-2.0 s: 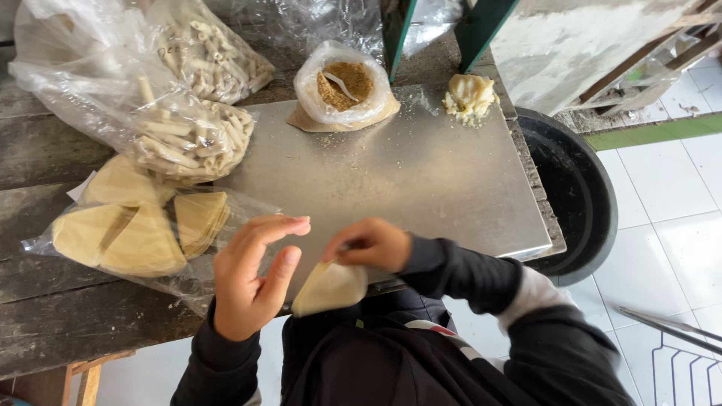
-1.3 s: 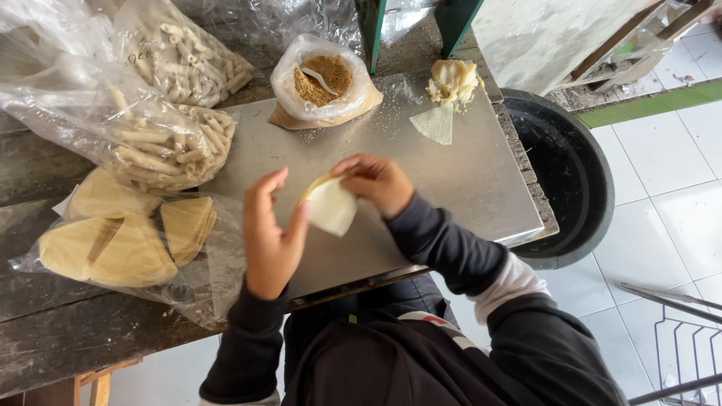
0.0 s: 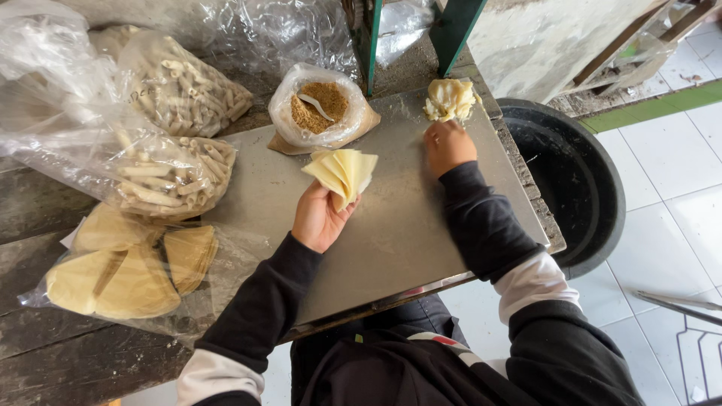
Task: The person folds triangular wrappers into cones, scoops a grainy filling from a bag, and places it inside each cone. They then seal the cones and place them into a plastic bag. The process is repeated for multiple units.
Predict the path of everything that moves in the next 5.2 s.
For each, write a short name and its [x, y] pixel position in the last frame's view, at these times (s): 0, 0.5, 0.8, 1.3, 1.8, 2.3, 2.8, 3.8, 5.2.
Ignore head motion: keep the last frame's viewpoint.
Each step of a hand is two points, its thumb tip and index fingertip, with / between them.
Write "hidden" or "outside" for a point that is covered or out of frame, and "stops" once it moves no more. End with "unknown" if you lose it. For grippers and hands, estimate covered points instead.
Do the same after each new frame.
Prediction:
stack of triangular wrappers: [342, 175] [321, 176] [298, 173] [307, 177] [325, 186] [332, 189] [339, 191] [343, 186] [361, 207]
thin triangular wrapper: [409, 164] [388, 171] [397, 136] [406, 121] [416, 105] [400, 129] [398, 129] [398, 135] hidden
left hand: [329, 174]/[343, 164] [321, 172]/[320, 164] [299, 165]/[297, 157] [309, 174]/[307, 164] [327, 181]/[327, 172] [335, 186]/[335, 180] [320, 182]/[336, 176] [295, 180]/[348, 171] [351, 204]/[360, 196]
right hand: [429, 138]/[430, 136] [393, 172]/[387, 161] [401, 117]/[399, 114] [412, 109]/[411, 104] [425, 93]/[424, 92] [407, 147]/[401, 142] [391, 153]/[393, 138] [356, 219]/[348, 195] [412, 150]/[398, 141]

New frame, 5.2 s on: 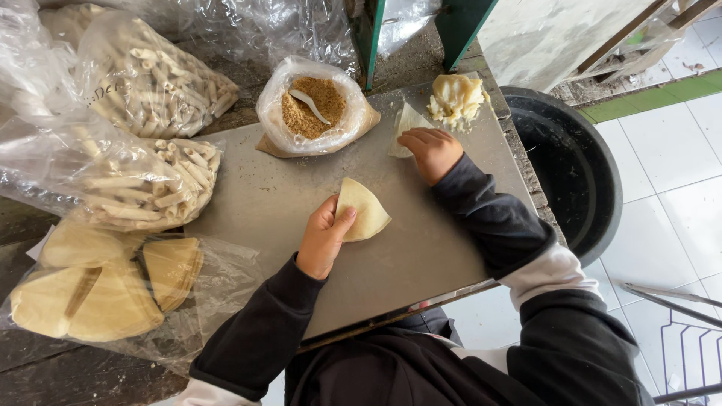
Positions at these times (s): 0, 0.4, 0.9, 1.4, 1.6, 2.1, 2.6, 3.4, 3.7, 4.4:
thin triangular wrapper: [410, 127] [407, 131] [416, 148] [416, 148] [416, 148] [416, 148] [416, 148] [416, 148] hidden hidden
thin triangular wrapper: hidden hidden hidden hidden hidden hidden hidden [370, 194] [416, 146] [410, 150]
left hand: [352, 208]/[361, 198] [352, 208]/[360, 196] [339, 198]/[359, 193] [350, 206]/[365, 187] [359, 222]/[367, 187] [371, 232]/[370, 196] [368, 231]/[370, 199] [362, 214]/[370, 201] [354, 208]/[363, 195] [352, 207]/[360, 194]
right hand: [418, 148]/[402, 139] [414, 157]/[399, 151] [394, 172]/[393, 152] [374, 217]/[372, 208] [375, 221]/[370, 211] [378, 233]/[368, 216] [376, 233]/[367, 218] [375, 203]/[370, 198] [430, 136]/[426, 126] [417, 167]/[407, 160]

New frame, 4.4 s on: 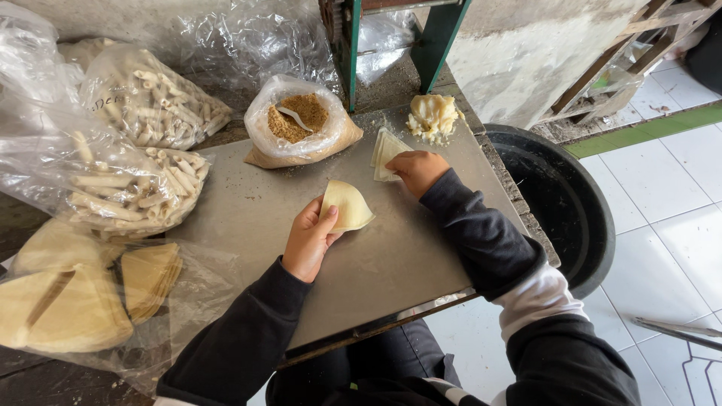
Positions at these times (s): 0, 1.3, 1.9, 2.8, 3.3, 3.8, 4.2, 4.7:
thin triangular wrapper: hidden [371, 176] [394, 161] [403, 164] stops
left hand: [334, 207]/[343, 196] [347, 216]/[351, 195] [344, 215]/[348, 195] [335, 205]/[349, 191] [351, 215]/[348, 189] [350, 214]/[348, 184] [357, 223]/[349, 184] [351, 221]/[347, 182]
right hand: [400, 171]/[390, 165] [384, 168]/[382, 163] [402, 169]/[396, 165] [360, 234]/[357, 212] [359, 213]/[359, 210] [360, 213]/[358, 212] [358, 214]/[357, 213] [357, 223]/[354, 211]

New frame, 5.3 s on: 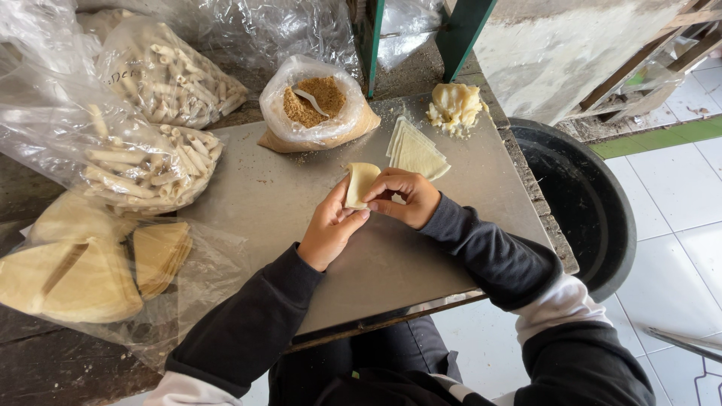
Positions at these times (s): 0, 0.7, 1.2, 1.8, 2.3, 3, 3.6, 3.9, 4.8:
stack of triangular wrappers: [360, 185] [364, 181] [362, 182] [362, 182] [366, 189] [362, 187] [358, 185] [361, 185] [365, 202]
right hand: [372, 206]/[367, 200] [365, 207]/[367, 197] [366, 205]/[368, 195] [369, 202]/[369, 195] [361, 219]/[369, 193] [433, 150]/[419, 146] [429, 171]/[407, 163] [389, 194]/[389, 164] [386, 180]/[385, 171]

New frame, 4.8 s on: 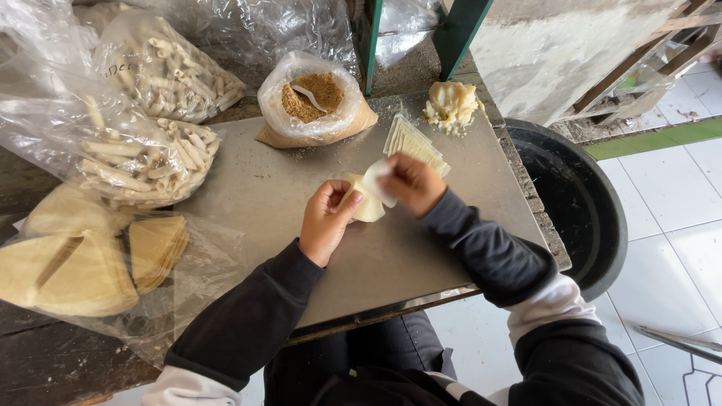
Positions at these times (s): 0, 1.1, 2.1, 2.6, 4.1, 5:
stack of triangular wrappers: [363, 201] [350, 179] [361, 186] [365, 193] stops
thin triangular wrapper: [380, 182] [415, 161] [424, 159] hidden hidden hidden
thin triangular wrapper: hidden hidden [370, 200] [384, 179] [419, 173] hidden
left hand: [356, 195]/[354, 189] [341, 187]/[334, 159] [368, 205]/[349, 163] [362, 199]/[352, 168] [359, 195]/[357, 170] [363, 201]/[359, 171]
right hand: [384, 180]/[384, 171] [413, 181]/[410, 172] [379, 199]/[374, 195] [390, 183]/[386, 180] [391, 210]/[392, 183] [433, 141]/[428, 136]

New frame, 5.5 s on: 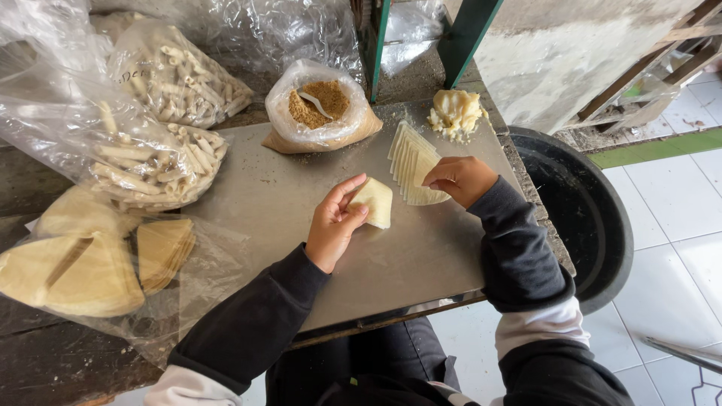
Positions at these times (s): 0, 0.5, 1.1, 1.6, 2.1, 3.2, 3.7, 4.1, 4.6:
thin triangular wrapper: hidden hidden hidden hidden hidden hidden hidden [394, 191] [432, 187]
left hand: [366, 209]/[364, 177] [363, 206]/[361, 176] [365, 210]/[359, 181] [357, 207]/[354, 179] [361, 209]/[356, 179] [361, 202]/[361, 182] [373, 212]/[367, 189] [360, 201]/[361, 194] [352, 195]/[354, 190]
right hand: [432, 187]/[427, 184] [416, 204]/[417, 187] [379, 213]/[382, 197] [440, 164]/[436, 164] [435, 194]/[428, 190] [388, 204]/[380, 197] [385, 204]/[380, 203] [401, 183]/[398, 176] [440, 188]/[433, 181]

